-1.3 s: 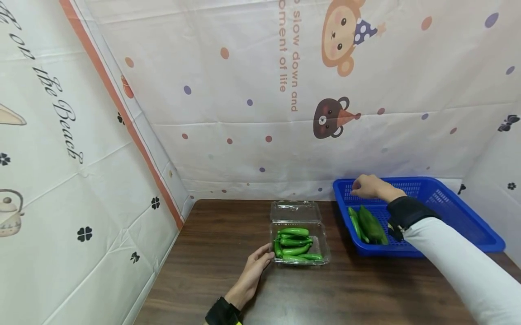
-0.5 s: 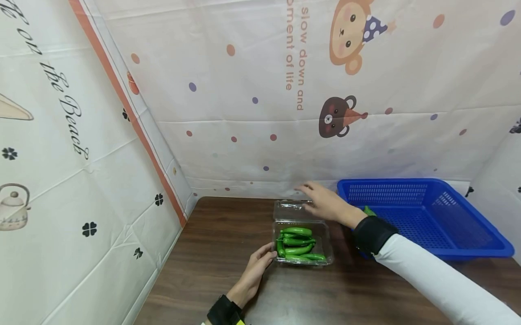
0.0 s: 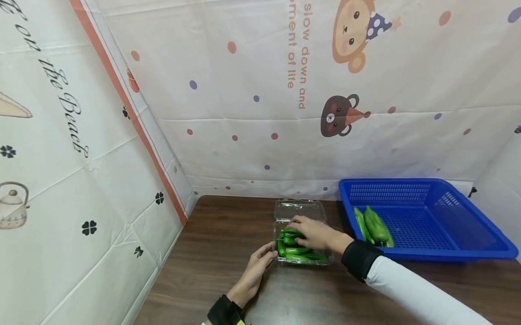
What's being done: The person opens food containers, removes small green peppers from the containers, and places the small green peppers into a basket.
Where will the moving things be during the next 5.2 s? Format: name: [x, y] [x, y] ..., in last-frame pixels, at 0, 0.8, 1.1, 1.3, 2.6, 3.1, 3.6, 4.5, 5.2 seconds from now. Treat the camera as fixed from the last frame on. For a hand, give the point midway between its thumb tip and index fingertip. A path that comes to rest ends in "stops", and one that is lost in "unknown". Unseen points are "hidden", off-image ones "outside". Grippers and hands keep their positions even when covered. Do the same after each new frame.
pair of small green peppers: [291, 237] [293, 232] [292, 232] [297, 231] [294, 234] [296, 225] [315, 197] [377, 192] [377, 226]
right hand: [293, 237] [291, 243] [292, 244] [294, 246] [288, 242] [288, 231] [305, 191] [370, 179] [368, 215]

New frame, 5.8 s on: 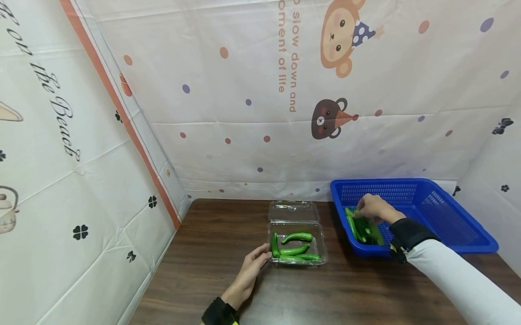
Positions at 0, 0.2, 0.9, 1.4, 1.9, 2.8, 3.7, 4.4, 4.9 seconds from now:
right hand: [360, 215] [361, 215] [359, 213] [352, 191] [311, 189] [291, 247] [293, 250] [298, 247] [293, 255]

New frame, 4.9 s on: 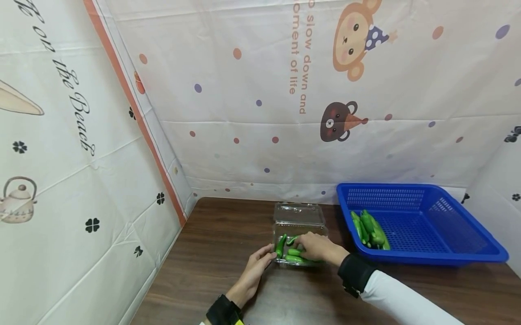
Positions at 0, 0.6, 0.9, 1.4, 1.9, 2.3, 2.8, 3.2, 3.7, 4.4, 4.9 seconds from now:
pair of small green peppers: [296, 255] [291, 254] [291, 255] [293, 253] [297, 245] [303, 234] [347, 184] [363, 176] [370, 200] [369, 227] [371, 228]
right hand: [299, 256] [293, 259] [293, 259] [295, 258] [297, 250] [305, 238] [344, 183] [363, 173] [371, 200] [363, 221] [364, 222]

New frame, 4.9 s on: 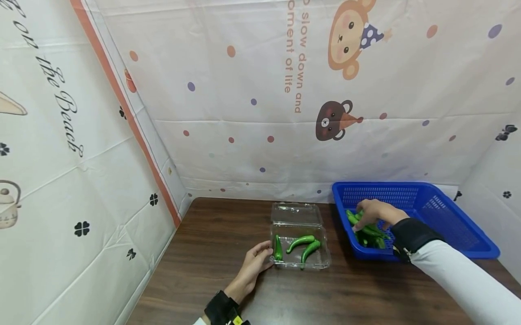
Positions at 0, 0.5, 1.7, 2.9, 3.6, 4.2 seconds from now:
curved green pepper: [301, 240] [301, 240] [301, 240] [297, 241] [296, 245] [297, 228]
right hand: [360, 221] [360, 222] [334, 171] [298, 244] [299, 250] [300, 231]

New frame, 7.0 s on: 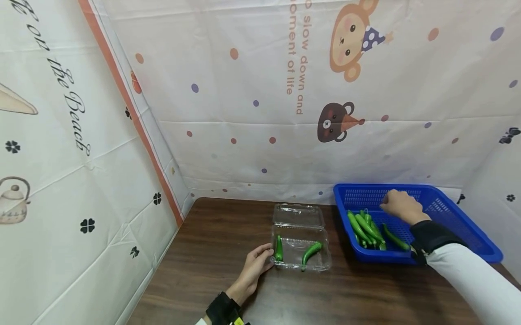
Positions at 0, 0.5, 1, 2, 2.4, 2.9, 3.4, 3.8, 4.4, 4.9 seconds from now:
curved green pepper: [311, 251] [311, 251] [311, 251] [304, 258] [301, 254] [297, 247] [299, 223] [312, 183] [352, 168] [363, 191]
right hand: [389, 207] [349, 180] [306, 231] [305, 264] [302, 262] [300, 252] [300, 227] [311, 186] [353, 170] [366, 195]

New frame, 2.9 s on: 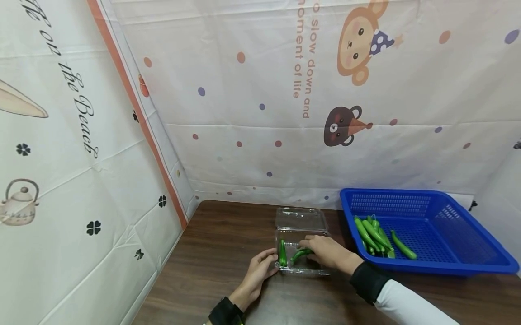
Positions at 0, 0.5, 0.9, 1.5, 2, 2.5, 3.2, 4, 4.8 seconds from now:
curved green pepper: [303, 253] [305, 228] [319, 187] [360, 173] [371, 196] [368, 220] [372, 225] stops
right hand: [305, 257] [306, 231] [317, 190] [361, 174] [374, 200] [370, 224] [372, 221] [315, 218] [291, 258]

